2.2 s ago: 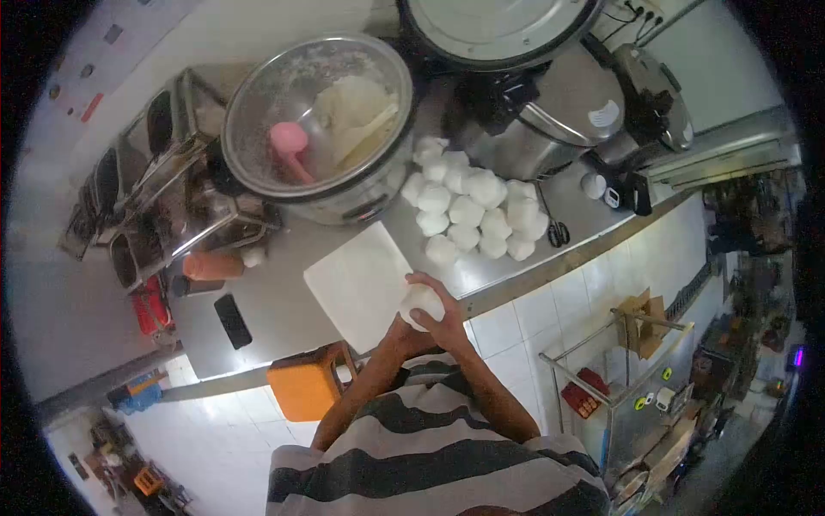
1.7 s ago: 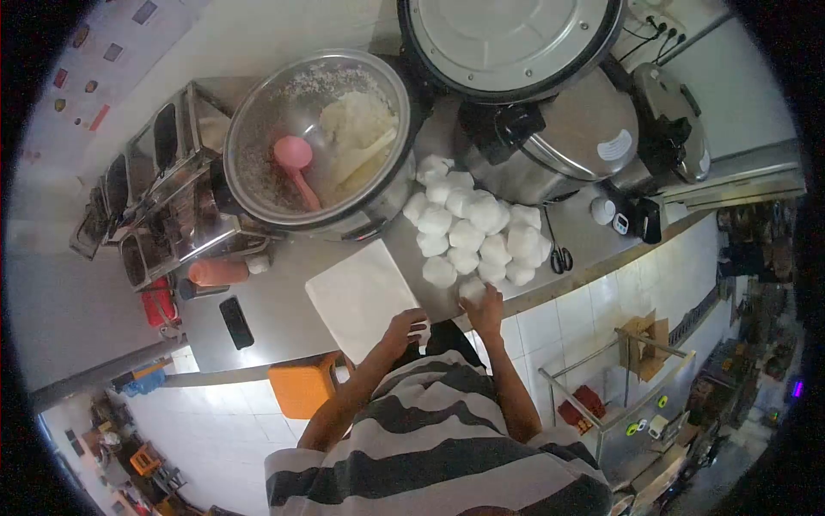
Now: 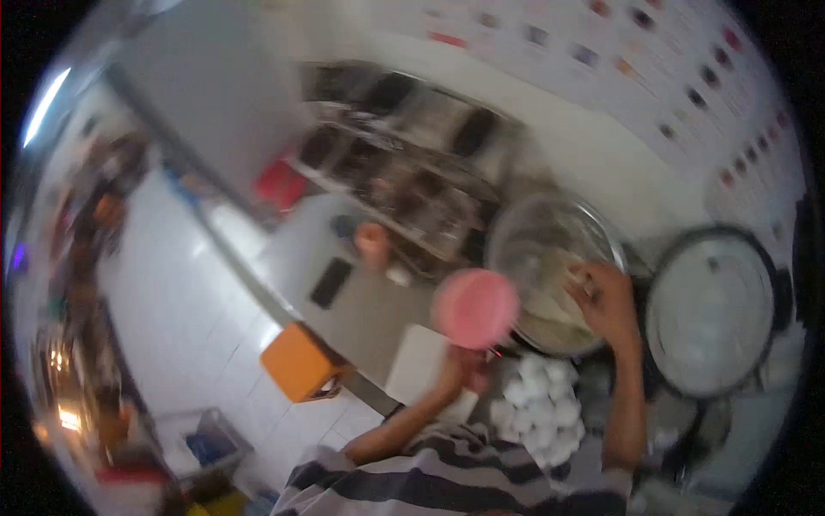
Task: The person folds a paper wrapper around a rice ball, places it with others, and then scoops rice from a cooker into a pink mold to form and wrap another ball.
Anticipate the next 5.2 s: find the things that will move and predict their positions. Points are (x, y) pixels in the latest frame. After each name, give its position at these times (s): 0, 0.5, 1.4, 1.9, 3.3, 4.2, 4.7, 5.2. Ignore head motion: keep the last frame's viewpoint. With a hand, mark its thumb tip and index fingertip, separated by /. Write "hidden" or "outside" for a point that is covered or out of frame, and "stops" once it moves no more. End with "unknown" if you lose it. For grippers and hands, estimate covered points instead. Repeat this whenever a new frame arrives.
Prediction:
pink scoop mold: (477, 311) (429, 318) (459, 315) (454, 311) (442, 320) (523, 276) (528, 274) (528, 260)
white rice paddle: (557, 304) (536, 302) (537, 297) (537, 294) (511, 292) (564, 265) stops
left hand: (469, 340)/(486, 358) (468, 334)/(466, 335) (496, 309)/(493, 309) (496, 310)/(492, 309) (496, 312)/(492, 314) (529, 299)/(534, 304) (551, 297)/(549, 301) (546, 289)/(547, 286)
right hand: (572, 288)/(577, 268) (562, 322)/(560, 309) (533, 307)/(530, 299) (536, 317)/(539, 309) (522, 277)/(529, 286) (587, 279)/(581, 279) (573, 323)/(573, 287) (577, 325)/(572, 290)

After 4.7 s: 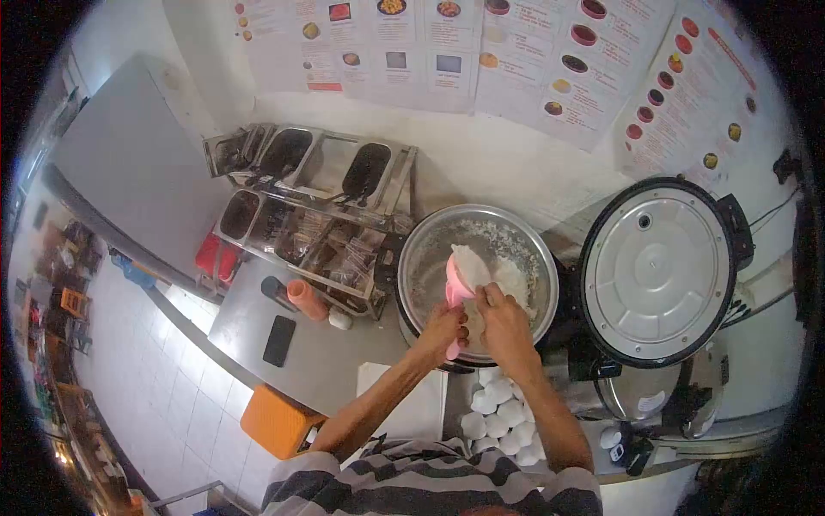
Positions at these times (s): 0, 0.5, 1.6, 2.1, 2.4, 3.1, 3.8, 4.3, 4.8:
pink scoop mold: (456, 286) (454, 272) (394, 291) (439, 293) (446, 298) (442, 401) (468, 306) (425, 295) (425, 295)
white rice paddle: (473, 271) (473, 274) (454, 331) (446, 294) (510, 284) (484, 289) (457, 293) stops
molded rice portion: (463, 262) (459, 259) (399, 284) (441, 286) (448, 297) (438, 399) (405, 412) stops
left hand: (467, 307)/(466, 311) (459, 300)/(460, 297) (399, 315)/(401, 317) (437, 325)/(439, 328) (437, 340)/(441, 338) (418, 455)/(423, 452) (361, 443)/(355, 442) (355, 437)/(351, 436) (353, 425)/(359, 429)
right hand: (495, 326)/(484, 291) (501, 326)/(486, 295) (486, 314)/(471, 312) (473, 345)/(461, 314) (500, 326)/(498, 306) (448, 406)/(432, 405) (443, 331)/(461, 315) (406, 439)/(411, 432) (406, 448)/(409, 433)

